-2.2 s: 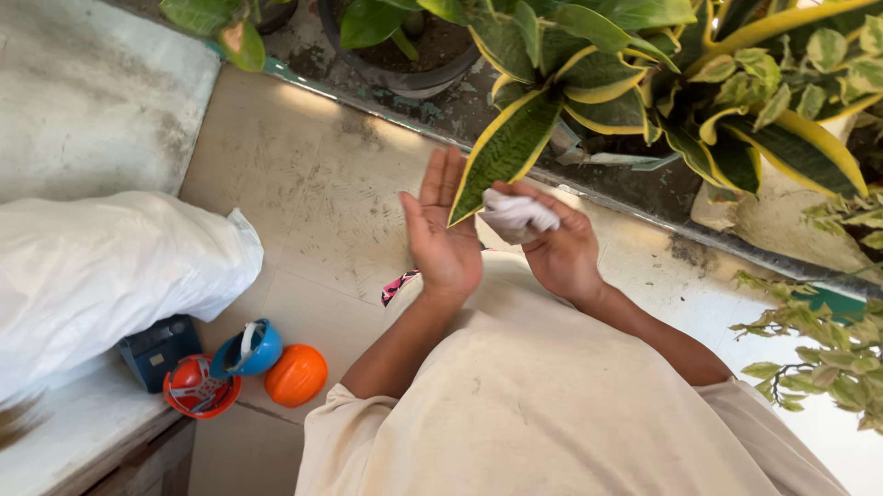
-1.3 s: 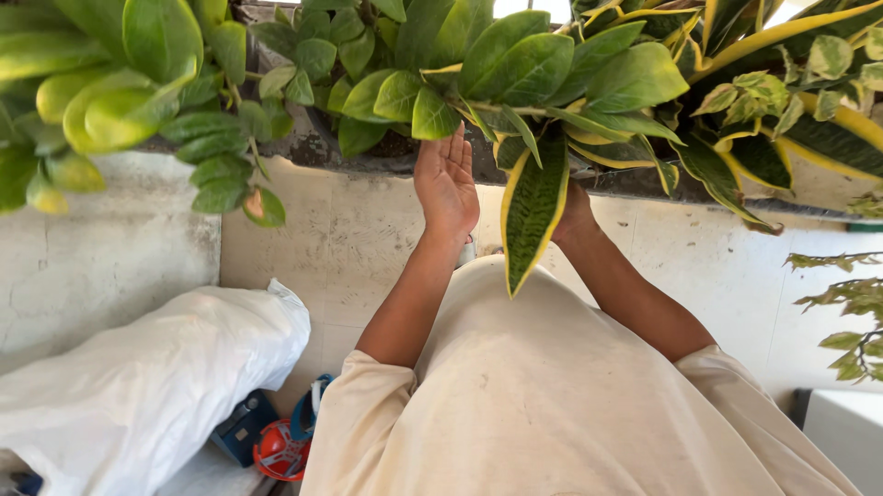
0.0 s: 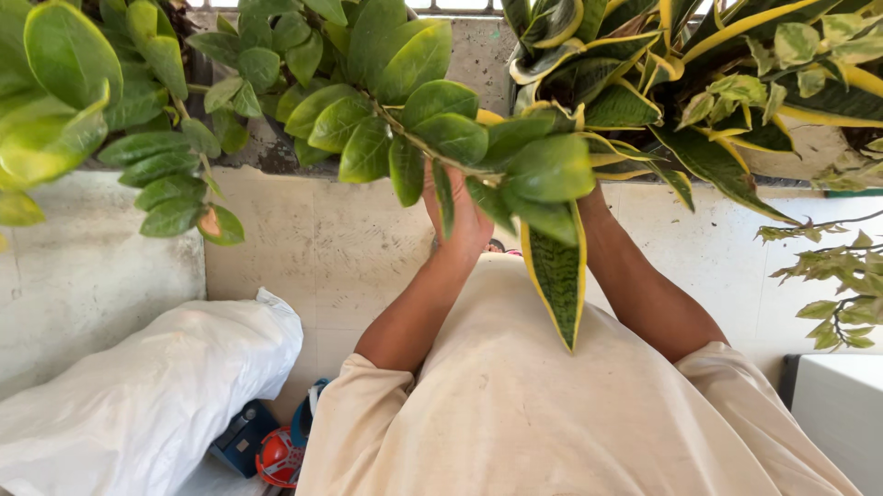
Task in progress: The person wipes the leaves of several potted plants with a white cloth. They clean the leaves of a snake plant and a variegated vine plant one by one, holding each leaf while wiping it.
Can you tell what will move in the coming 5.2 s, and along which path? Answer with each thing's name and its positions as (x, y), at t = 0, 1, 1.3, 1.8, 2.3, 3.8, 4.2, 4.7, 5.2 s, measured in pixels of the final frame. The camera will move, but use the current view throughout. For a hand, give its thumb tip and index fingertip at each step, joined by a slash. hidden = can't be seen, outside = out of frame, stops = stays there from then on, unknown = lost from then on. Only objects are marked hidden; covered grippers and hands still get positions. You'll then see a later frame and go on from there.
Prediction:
white cloth: hidden (557, 265) (542, 299) (515, 236) (520, 222) (542, 219) (506, 225) (479, 249) (549, 216)
left hand: (456, 160)/(450, 143) (511, 230)/(494, 190) (507, 235)/(504, 185) (476, 217)/(512, 196) (473, 217)/(512, 190) (467, 226)/(500, 199) (460, 222)/(500, 196) stops
right hand: (563, 130)/(535, 128) (569, 245)/(549, 227) (558, 308)/(537, 271) (522, 258)/(527, 225) (530, 246)/(521, 223) (546, 240)/(566, 194) (509, 253)/(521, 208) (498, 267)/(486, 235) (571, 231)/(576, 189)

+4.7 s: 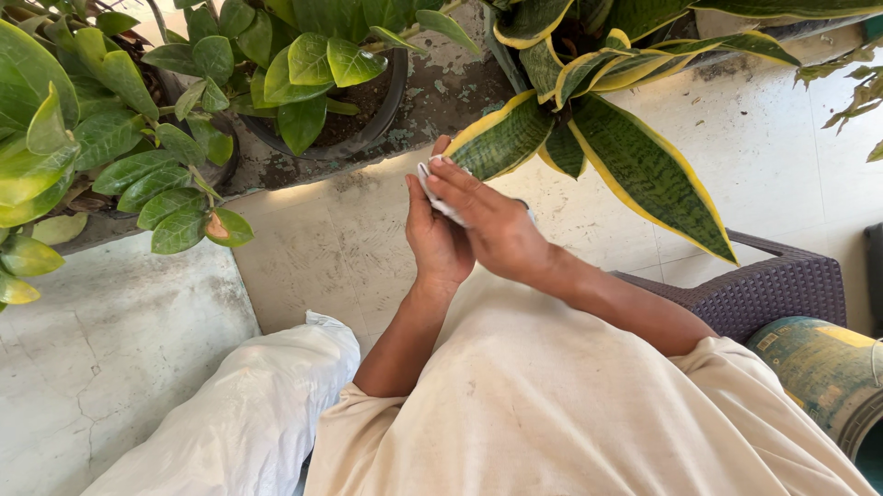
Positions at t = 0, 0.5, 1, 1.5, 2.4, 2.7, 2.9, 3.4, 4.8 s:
white cloth: (436, 194) (505, 139) (479, 153) (430, 182) (511, 122) (512, 126) (490, 144) (431, 183) (497, 132)
right hand: (464, 207)/(434, 176) (534, 147)/(520, 100) (504, 172)/(496, 118) (454, 202)/(428, 172) (517, 149)/(531, 90) (524, 154)/(522, 93) (510, 169)/(501, 114) (454, 209)/(433, 169) (515, 160)/(507, 106)

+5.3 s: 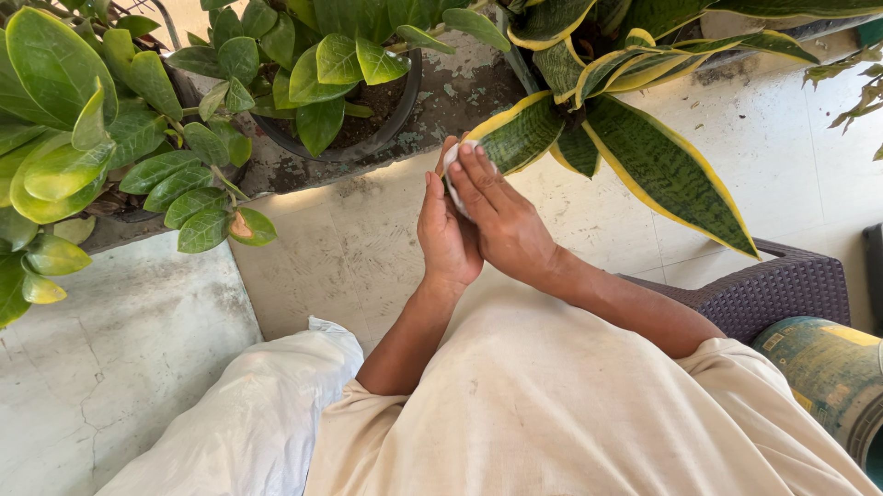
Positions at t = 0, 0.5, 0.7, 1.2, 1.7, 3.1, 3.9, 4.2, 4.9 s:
white cloth: (454, 176) (507, 146) (521, 120) (520, 124) (450, 171) (469, 156) (561, 189) (662, 206) (615, 120)
left hand: (426, 176)/(454, 140) (424, 173)/(458, 139) (426, 174)/(460, 141) (432, 174)/(462, 139) (428, 174)/(454, 141) (428, 174)/(455, 138) (435, 167)/(449, 120) (497, 140)/(509, 69) (602, 131)/(620, 43)
right hand: (469, 203)/(453, 163) (527, 176)/(505, 128) (547, 144)/(528, 97) (539, 152)/(530, 95) (469, 196)/(453, 156) (486, 178)/(474, 139) (564, 214)/(558, 157) (657, 242)/(692, 184) (591, 148)/(636, 99)

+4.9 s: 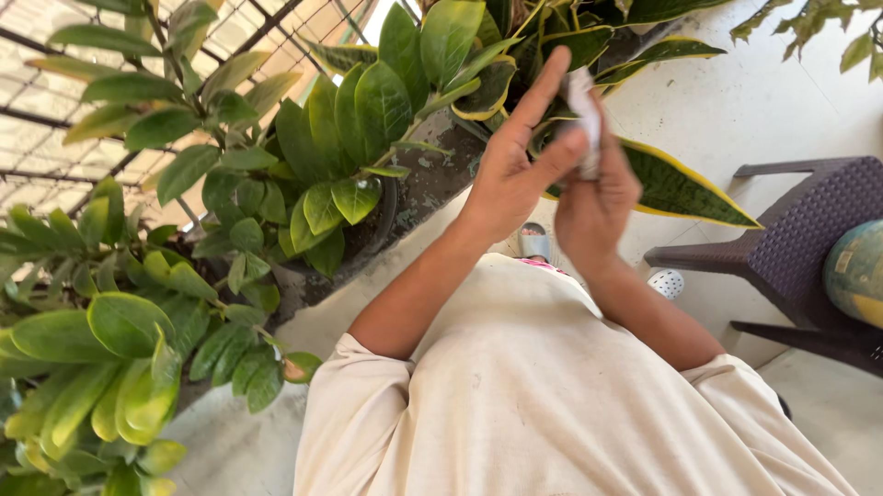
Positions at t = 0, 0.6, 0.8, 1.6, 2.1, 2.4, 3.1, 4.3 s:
white cloth: (584, 121) (522, 141) (531, 134) (534, 133) (517, 140) (483, 150) (510, 137) (463, 154)
left hand: (579, 140)/(559, 63) (474, 117)/(495, 77) (452, 122)/(474, 77) (439, 135)/(458, 91) (435, 135)/(456, 87) (436, 134)/(457, 88) (422, 134)/(445, 85) (420, 138)/(444, 90)
right hand: (573, 153)/(593, 97) (538, 175)/(528, 121) (540, 165)/(538, 108) (539, 158)/(529, 117) (523, 169)/(525, 112) (501, 182)/(481, 129) (523, 164)/(511, 116) (485, 181)/(465, 138)

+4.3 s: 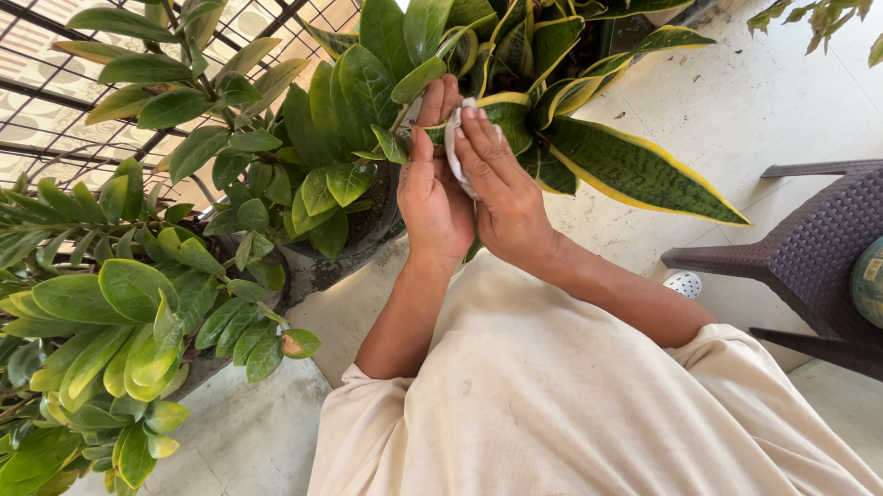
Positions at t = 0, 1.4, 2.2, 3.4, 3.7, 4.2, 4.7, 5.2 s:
white cloth: (458, 146) (495, 132) (482, 131) (477, 130) (460, 136) (498, 130) (521, 127) (497, 131)
left hand: (415, 132)/(438, 84) (426, 128)/(447, 78) (436, 130)/(455, 82) (435, 125)/(452, 77) (433, 127)/(448, 81) (438, 121)/(456, 75) (432, 121)/(448, 72) (432, 124)/(447, 73)
right hand: (482, 173)/(458, 130) (506, 161)/(501, 107) (512, 163)/(489, 116) (496, 161)/(480, 109) (475, 164)/(458, 116) (514, 157)/(501, 109) (527, 154)/(519, 110) (508, 158)/(500, 104)

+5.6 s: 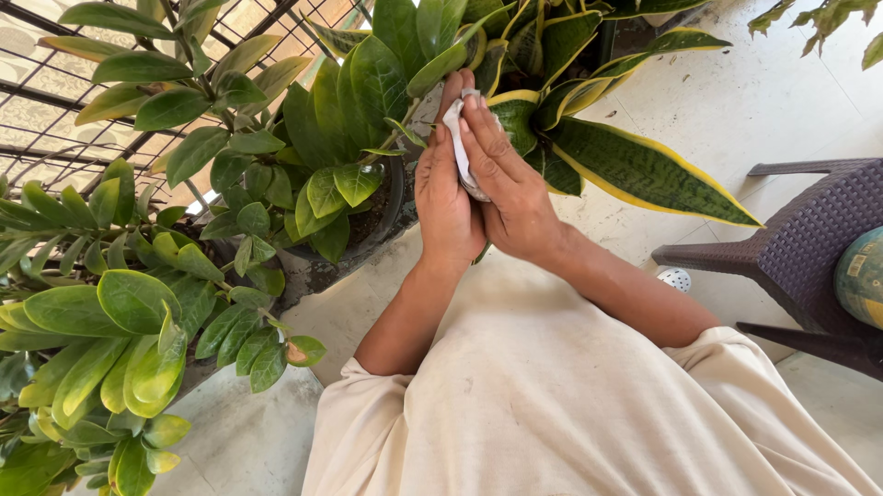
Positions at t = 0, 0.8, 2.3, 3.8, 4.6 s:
white cloth: (459, 145) (530, 134) (488, 142) (384, 53) (363, 61)
left hand: (442, 128)/(457, 81) (448, 131)/(464, 80) (425, 137)/(403, 66) (312, 13)/outside (293, 27)/outside
right hand: (479, 173)/(460, 124) (540, 163)/(532, 117) (509, 173)/(499, 113) (392, 73)/(371, 28) (378, 95)/(364, 31)

